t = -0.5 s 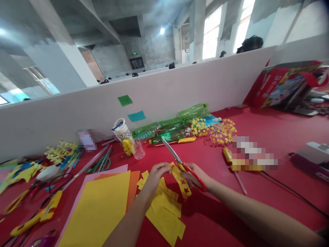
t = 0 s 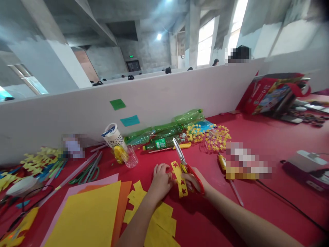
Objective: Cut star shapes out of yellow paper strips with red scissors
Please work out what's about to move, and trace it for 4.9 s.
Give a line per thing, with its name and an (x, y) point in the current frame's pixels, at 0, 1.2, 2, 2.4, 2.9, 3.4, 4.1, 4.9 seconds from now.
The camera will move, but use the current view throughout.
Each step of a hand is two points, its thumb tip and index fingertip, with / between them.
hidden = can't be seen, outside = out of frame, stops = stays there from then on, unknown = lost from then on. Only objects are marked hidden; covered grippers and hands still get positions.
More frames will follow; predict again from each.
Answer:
yellow paper strip with star cutouts: hidden (140, 163) (138, 157) (139, 156) (139, 157) (139, 157) (138, 154) (142, 157)
left hand: (174, 180)/(173, 183) (136, 152)/(137, 156) (138, 155)/(140, 157) (139, 155)/(140, 157) (139, 155)/(140, 157) (139, 154)/(140, 157) (136, 154)/(137, 161) (140, 154)/(141, 165)

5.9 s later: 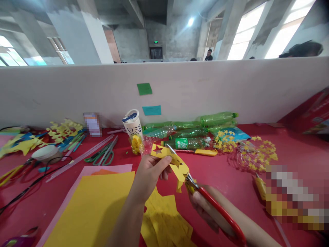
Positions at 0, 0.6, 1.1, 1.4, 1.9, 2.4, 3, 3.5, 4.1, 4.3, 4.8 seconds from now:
red-handled scissors: (199, 189) (198, 188) (199, 186) (204, 184) (199, 188) (198, 190) stops
yellow paper strip with star cutouts: (173, 161) (167, 159) (168, 155) (172, 145) (166, 145) (160, 146) stops
left hand: (171, 156)/(172, 167) (164, 153)/(161, 165) (159, 150)/(159, 154) (186, 166)/(189, 176) (167, 151)/(166, 155) (161, 151)/(157, 161) (159, 151)/(157, 156) (158, 151)/(157, 156) (158, 151)/(154, 160) (158, 151)/(154, 160) (158, 152)/(156, 162)
right hand: (193, 190)/(200, 209) (188, 194)/(202, 208) (189, 189)/(201, 203) (195, 185)/(201, 200) (190, 189)/(200, 203) (189, 196)/(202, 208) (190, 198)/(204, 212) (189, 198)/(205, 211) (189, 199)/(204, 211) (188, 201)/(204, 210) (191, 200)/(205, 211)

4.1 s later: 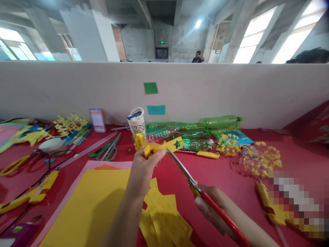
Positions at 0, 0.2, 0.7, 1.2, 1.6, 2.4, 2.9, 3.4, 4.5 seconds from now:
yellow paper strip with star cutouts: (164, 146) (164, 146) (165, 147) (170, 151) (170, 152) (170, 152) (164, 148) (160, 147) (166, 146)
left hand: (163, 149)/(159, 157) (163, 149)/(158, 158) (163, 150)/(160, 160) (172, 159)/(168, 164) (171, 160)/(171, 159) (169, 157)/(167, 159) (164, 149)/(163, 151) (166, 150)/(165, 152) (167, 148)/(168, 159)

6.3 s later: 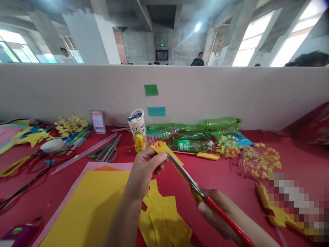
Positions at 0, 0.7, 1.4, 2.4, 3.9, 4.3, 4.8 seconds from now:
left hand: (165, 154)/(164, 163) (167, 154)/(169, 165) (168, 158)/(169, 171) (169, 155)/(173, 166) (166, 155)/(165, 164) (166, 156)/(163, 165) (164, 157)/(161, 166)
right hand: (193, 203)/(208, 215) (199, 204)/(209, 216) (200, 204)/(211, 218) (197, 198)/(209, 215) (199, 205)/(207, 219) (197, 206)/(207, 221) (195, 205)/(208, 218)

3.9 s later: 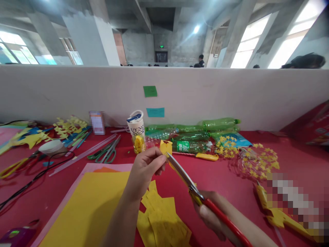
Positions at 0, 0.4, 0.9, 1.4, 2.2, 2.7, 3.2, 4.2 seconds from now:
right hand: (197, 206)/(205, 220) (195, 207)/(205, 222) (193, 206)/(206, 219) (194, 206)/(207, 217) (196, 206)/(207, 220) (193, 201)/(206, 218) (189, 203)/(203, 216) (194, 202)/(207, 216)

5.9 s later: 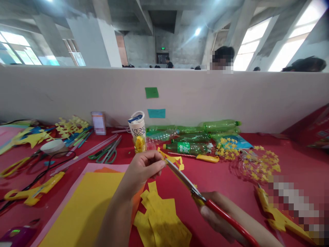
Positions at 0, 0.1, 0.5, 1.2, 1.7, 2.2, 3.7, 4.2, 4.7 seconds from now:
red-handled scissors: (204, 200) (203, 200) (202, 200) (201, 199) (200, 198) (201, 198) (210, 183) (236, 171) (266, 157)
yellow paper strip with star cutouts: (172, 161) (172, 161) (170, 163) (171, 154) (175, 154) (175, 154) (177, 165) (199, 169) (236, 171)
left hand: (164, 161)/(161, 167) (164, 163)/(161, 169) (163, 164)/(158, 171) (165, 161)/(163, 170) (169, 160)/(166, 170) (169, 160)/(168, 168) (172, 163)/(173, 173) (190, 174)/(188, 182) (203, 200)/(201, 206)
right hand: (197, 206)/(212, 219) (197, 206)/(213, 219) (197, 209)/(214, 220) (196, 205)/(206, 219) (198, 208)/(202, 222) (198, 210)/(203, 222) (197, 185)/(208, 200) unknown

